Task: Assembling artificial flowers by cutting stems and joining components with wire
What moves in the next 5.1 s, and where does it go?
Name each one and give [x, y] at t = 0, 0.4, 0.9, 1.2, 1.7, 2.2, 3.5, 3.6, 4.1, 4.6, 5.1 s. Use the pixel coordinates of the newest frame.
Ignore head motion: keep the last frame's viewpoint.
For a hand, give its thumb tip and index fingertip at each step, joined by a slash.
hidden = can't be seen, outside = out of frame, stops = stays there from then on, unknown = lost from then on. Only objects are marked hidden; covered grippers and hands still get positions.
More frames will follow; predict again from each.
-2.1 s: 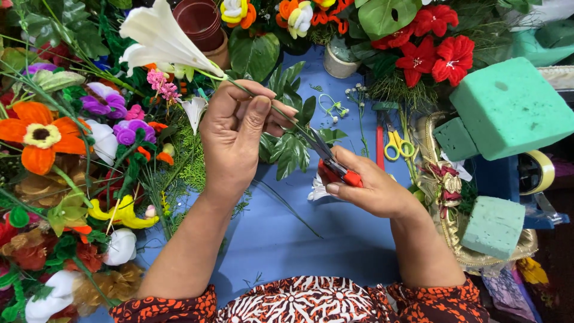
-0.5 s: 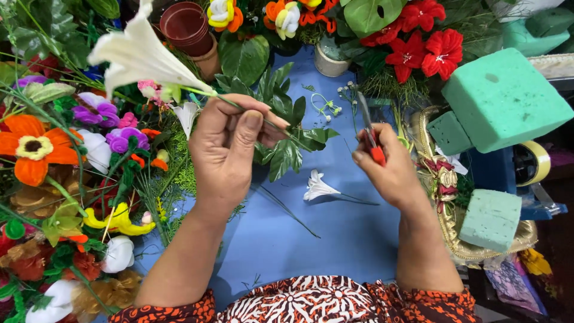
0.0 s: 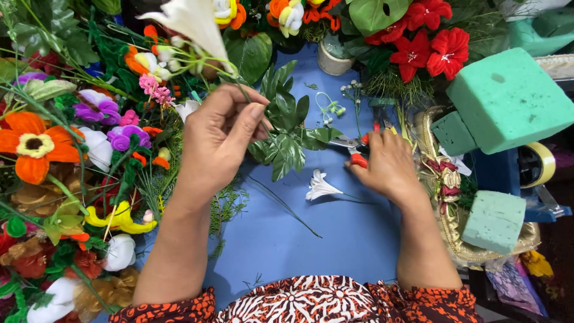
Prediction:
large white lily on wire stem: [205, 34] [226, 37] [208, 43] [185, 47] [183, 50] [197, 66] [197, 67] [190, 68] [200, 54] [178, 74] [221, 40]
green sprig with white buds: [193, 59] [203, 61] [185, 57] [163, 52] [160, 53] [222, 59] [211, 55] [208, 62] [214, 57] [207, 58] [290, 90]
left hand: [258, 108]/[264, 108] [266, 111]/[268, 119] [251, 110]/[255, 113] [225, 106]/[235, 107] [224, 112]/[233, 112] [242, 131]/[253, 135] [260, 123]/[271, 104] [251, 120]/[267, 103] [221, 100]/[222, 91] [222, 100]/[230, 97] [292, 125]/[301, 122]
right hand: [347, 163]/[370, 144] [338, 168]/[364, 134] [344, 170]/[370, 132] [346, 165]/[375, 120] [360, 138]/[365, 125] [287, 170]/[277, 153] [290, 151]/[284, 160] [288, 149]/[284, 159] [292, 143]/[285, 150] [284, 152]/[276, 158] [296, 150]/[287, 154]

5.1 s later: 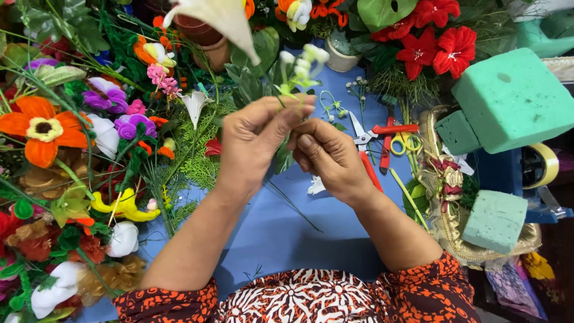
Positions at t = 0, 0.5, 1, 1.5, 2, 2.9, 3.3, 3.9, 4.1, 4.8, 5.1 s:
large white lily on wire stem: [231, 25] [182, 12] [180, 10] [180, 39] [166, 37] [309, 40] [293, 46] [269, 39] [271, 38] [270, 44] [267, 49]
green sprig with white buds: [298, 76] [282, 69] [307, 84] [289, 104] [295, 117] [333, 98] [326, 111] [317, 103] stops
left hand: [299, 111]/[307, 109] [289, 100]/[297, 94] [305, 114]/[302, 90] [266, 92]/[277, 91] [262, 95]/[274, 93] [316, 126]/[321, 113] [328, 137]/[318, 125] [314, 124]/[303, 116] [311, 119]/[305, 111] [311, 120]/[305, 113] [308, 121]/[299, 113]
right hand: [301, 138]/[292, 143] [305, 140]/[286, 142] [312, 132]/[299, 133] [297, 141]/[289, 128] [297, 147]/[296, 153] [334, 125]/[330, 132] [328, 125]/[323, 130] [323, 120]/[321, 113] [319, 122]/[321, 112] [324, 116]/[325, 113] [322, 117]/[321, 117]

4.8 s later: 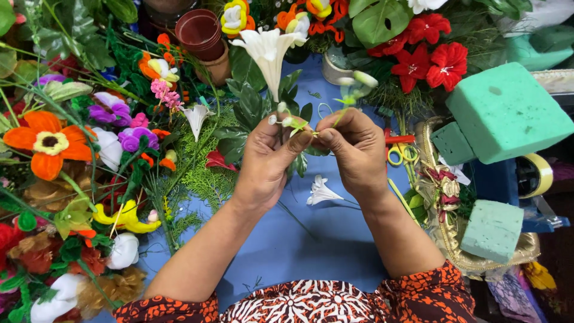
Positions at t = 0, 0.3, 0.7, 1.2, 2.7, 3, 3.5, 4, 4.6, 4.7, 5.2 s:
large white lily on wire stem: [270, 61] [267, 66] [273, 70] [285, 64] [268, 70] [261, 67] [252, 69] [249, 58] [189, 34] stops
green sprig with white buds: [318, 117] [329, 113] [337, 115] [333, 120] [319, 128] [317, 126] [321, 125] [383, 66] [324, 110] [318, 112] [324, 95]
left hand: [309, 133]/[304, 126] [307, 134]/[298, 126] [317, 135]/[307, 128] [314, 138]/[308, 128] [307, 128]/[302, 122] [305, 127]/[299, 122] [305, 129]/[298, 121] [294, 125]/[292, 105] [245, 100]/[255, 93] stops
right hand: [322, 129]/[323, 126] [320, 130]/[319, 130] [329, 124]/[329, 126] [336, 137]/[334, 130] [326, 126]/[330, 127] [322, 127]/[332, 127] [319, 125]/[332, 126] [376, 93]/[386, 82] [338, 118]/[338, 113] [332, 119]/[330, 113] [342, 101]/[341, 95]

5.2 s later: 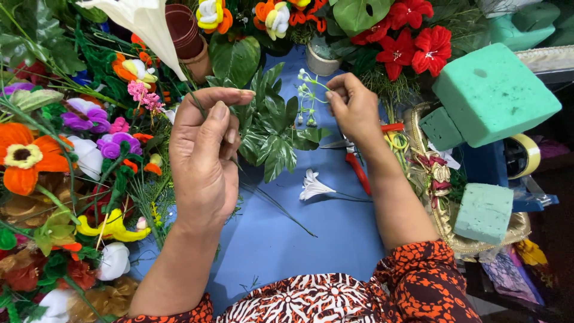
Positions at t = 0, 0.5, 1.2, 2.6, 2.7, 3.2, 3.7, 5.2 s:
large white lily on wire stem: [155, 34] [153, 32] [176, 35] [204, 36] [189, 35] [174, 35] [185, 47] [164, 54]
green sprig with white buds: [308, 92] [295, 95] [289, 95] stops
green sprig with white buds: [308, 117] [308, 117] [325, 97] [336, 106] [334, 110] [316, 118] stops
left hand: [223, 107]/[233, 100] [221, 105]/[229, 98] [230, 105]/[242, 102] [233, 101]/[256, 93] [222, 100]/[245, 89] [214, 99]/[231, 71] [239, 108]/[261, 83] [234, 113]/[248, 117]
right hand: [329, 95]/[328, 89] [318, 106]/[313, 96] [335, 101]/[330, 95] [349, 95]/[340, 88] [345, 100]/[336, 93] [352, 94]/[346, 83] [316, 142]/[308, 128] [274, 165]/[266, 173]

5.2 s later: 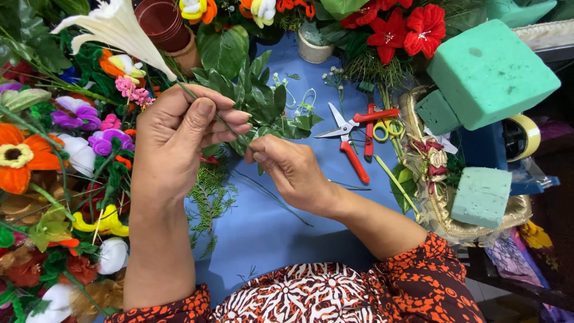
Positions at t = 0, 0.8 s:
left hand: [210, 99]/[227, 104] [229, 269]/[290, 262]
right hand: [259, 152]/[252, 161] [355, 86]/[340, 94]

